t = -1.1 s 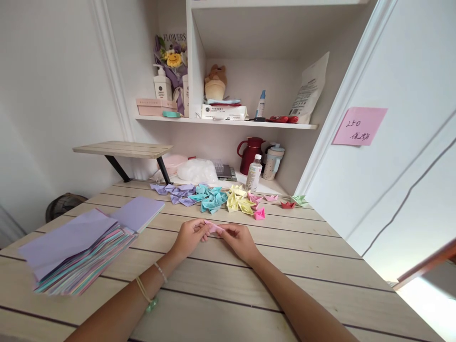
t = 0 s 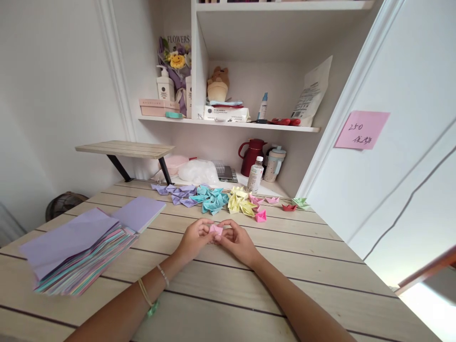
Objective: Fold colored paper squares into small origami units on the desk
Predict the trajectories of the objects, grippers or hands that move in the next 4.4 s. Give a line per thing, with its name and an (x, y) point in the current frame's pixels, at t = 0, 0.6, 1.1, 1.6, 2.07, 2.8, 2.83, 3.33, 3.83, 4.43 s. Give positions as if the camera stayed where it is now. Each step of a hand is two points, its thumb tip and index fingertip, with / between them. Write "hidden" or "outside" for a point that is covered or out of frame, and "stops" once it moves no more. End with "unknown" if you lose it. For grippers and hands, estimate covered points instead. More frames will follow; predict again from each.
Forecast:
light pink origami paper: (216, 232) (217, 232) (216, 231) (213, 231) (214, 232) (215, 234) (215, 234) (212, 231) (209, 224) (268, 199)
left hand: (217, 233)/(214, 225) (217, 231)/(221, 230) (217, 232)/(218, 228) (214, 237)/(216, 227) (208, 232)/(213, 221) (219, 236)/(218, 234) (219, 235)/(218, 234) (218, 235)/(214, 237) (211, 222)/(209, 221) (208, 217)/(208, 219)
right hand: (219, 238)/(219, 228) (222, 231)/(219, 227) (222, 235)/(218, 234) (219, 239)/(218, 239) (223, 236)/(221, 238) (222, 234)/(219, 233) (222, 233)/(219, 233) (216, 241)/(215, 236) (220, 236)/(218, 224) (273, 215)/(269, 210)

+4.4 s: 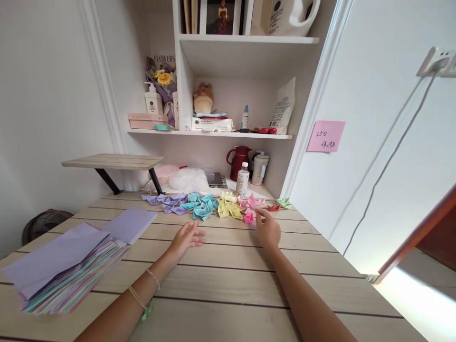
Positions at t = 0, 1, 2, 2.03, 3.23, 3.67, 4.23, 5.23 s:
lavender paper square: (55, 257) (26, 269) (212, 232) (214, 232) (202, 227) (204, 225) (214, 217) (210, 227)
left hand: (198, 223)/(200, 225) (201, 231)/(205, 234) (204, 237)/(199, 216) (204, 237)/(199, 216) (205, 234)/(205, 226) (205, 231)/(198, 218) (203, 230)/(205, 230) (208, 237)/(207, 234)
right hand: (258, 217)/(256, 212) (59, 299)/(55, 260) (224, 233)/(226, 230) (227, 233)/(229, 229) (214, 245)/(209, 233) (216, 235)/(217, 227) (215, 237)/(214, 239) (219, 231)/(220, 231)

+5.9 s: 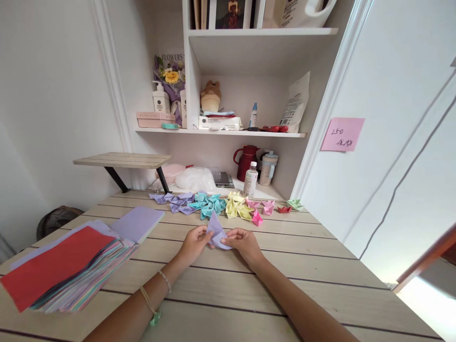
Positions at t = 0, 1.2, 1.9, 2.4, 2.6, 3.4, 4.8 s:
lavender paper square: (217, 234) (221, 241) (217, 247) (223, 245) (222, 240) (218, 235) (215, 233)
right hand: (224, 242)/(227, 239) (225, 237)/(224, 236) (224, 243)/(219, 239) (228, 232)/(230, 232) (229, 233)/(228, 232) (226, 236)/(225, 227) (225, 234)/(223, 235)

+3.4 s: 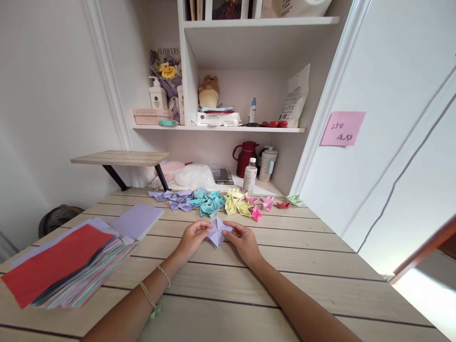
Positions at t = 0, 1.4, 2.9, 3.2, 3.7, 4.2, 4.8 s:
left hand: (214, 231)/(211, 228) (216, 233)/(216, 228) (222, 243)/(223, 227) (220, 235)/(221, 222) (218, 233)/(218, 225) (214, 230)/(214, 227) (216, 232)/(218, 232)
right hand: (225, 233)/(223, 224) (224, 231)/(222, 232) (227, 236)/(220, 228) (230, 235)/(220, 226) (227, 231)/(225, 230) (221, 238)/(219, 231) (223, 233)/(216, 232)

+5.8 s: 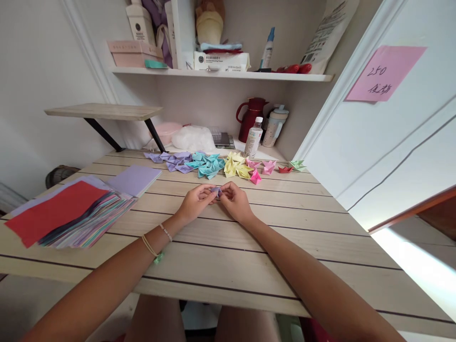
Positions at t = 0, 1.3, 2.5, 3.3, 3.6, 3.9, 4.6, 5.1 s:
right hand: (220, 195)/(220, 193) (217, 196)/(219, 190) (218, 196)/(215, 197) (219, 196)/(215, 197) (218, 197)/(215, 198) (216, 199)/(213, 199) (216, 199)/(218, 199) (217, 197)/(216, 195)

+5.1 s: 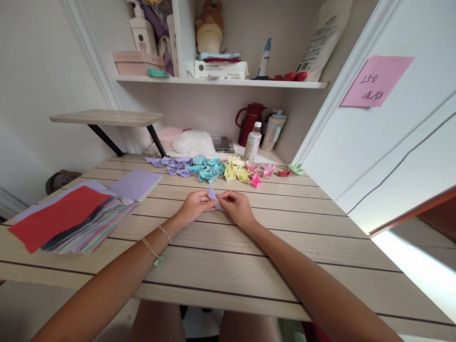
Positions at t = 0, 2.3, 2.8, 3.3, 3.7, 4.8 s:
red paper square: (58, 216) (58, 216) (74, 195) (208, 192) (212, 180) (203, 183)
right hand: (219, 201)/(217, 200) (117, 203)/(109, 187) (117, 195)/(103, 193) (220, 197)/(220, 192) (221, 189)/(217, 188) (215, 199)/(213, 190)

